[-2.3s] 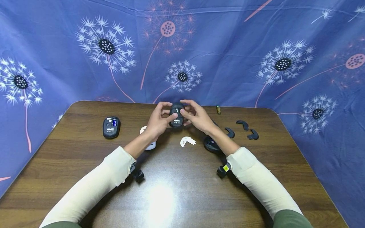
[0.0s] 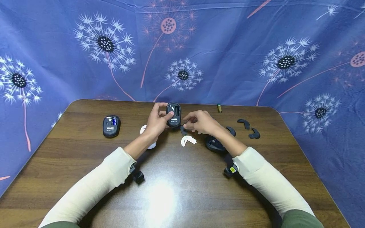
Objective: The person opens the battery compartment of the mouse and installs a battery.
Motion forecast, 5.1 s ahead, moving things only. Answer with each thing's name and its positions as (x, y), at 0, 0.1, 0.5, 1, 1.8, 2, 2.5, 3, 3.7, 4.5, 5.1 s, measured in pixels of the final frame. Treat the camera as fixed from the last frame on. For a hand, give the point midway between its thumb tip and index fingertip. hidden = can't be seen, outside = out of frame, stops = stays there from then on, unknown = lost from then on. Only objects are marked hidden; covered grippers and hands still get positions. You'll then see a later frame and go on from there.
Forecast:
green and yellow battery: (220, 108) (220, 108) (220, 108) (220, 108) (220, 108) (220, 107) (221, 108) (222, 106) (218, 102) (199, 98) (187, 104)
right hand: (187, 124) (190, 121) (205, 112) (222, 107) (222, 108) (220, 107) (222, 109) (225, 103) (220, 101) (200, 97) (188, 103)

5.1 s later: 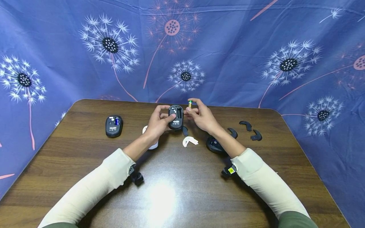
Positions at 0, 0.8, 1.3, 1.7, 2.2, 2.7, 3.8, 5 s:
black wireless mouse: (176, 117) (176, 118) (177, 119) (176, 120) (172, 116) (158, 111) (131, 114) (96, 127)
green and yellow battery: (190, 105) (179, 108) (181, 115) (180, 118) (175, 113) (162, 107) (133, 110) (98, 122)
left hand: (175, 111) (176, 111) (177, 113) (177, 113) (172, 109) (156, 104) (127, 109) (91, 121)
right hand: (191, 103) (179, 108) (181, 107) (179, 110) (175, 105) (168, 103) (138, 109) (97, 122)

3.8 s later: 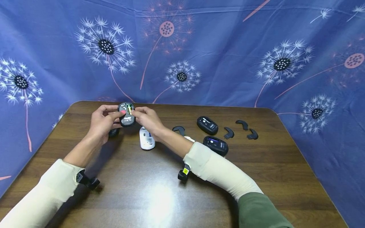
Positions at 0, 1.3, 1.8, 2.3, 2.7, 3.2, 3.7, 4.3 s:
black wireless mouse: (127, 114) (92, 127) (83, 135) stops
green and yellow battery: (129, 110) (95, 122) (91, 125) (86, 128) (86, 130) hidden hidden hidden
left hand: (124, 110) (87, 122) unknown
right hand: (134, 110) (94, 122) (79, 132) (80, 132) (91, 133) (116, 128) (133, 118) (159, 110)

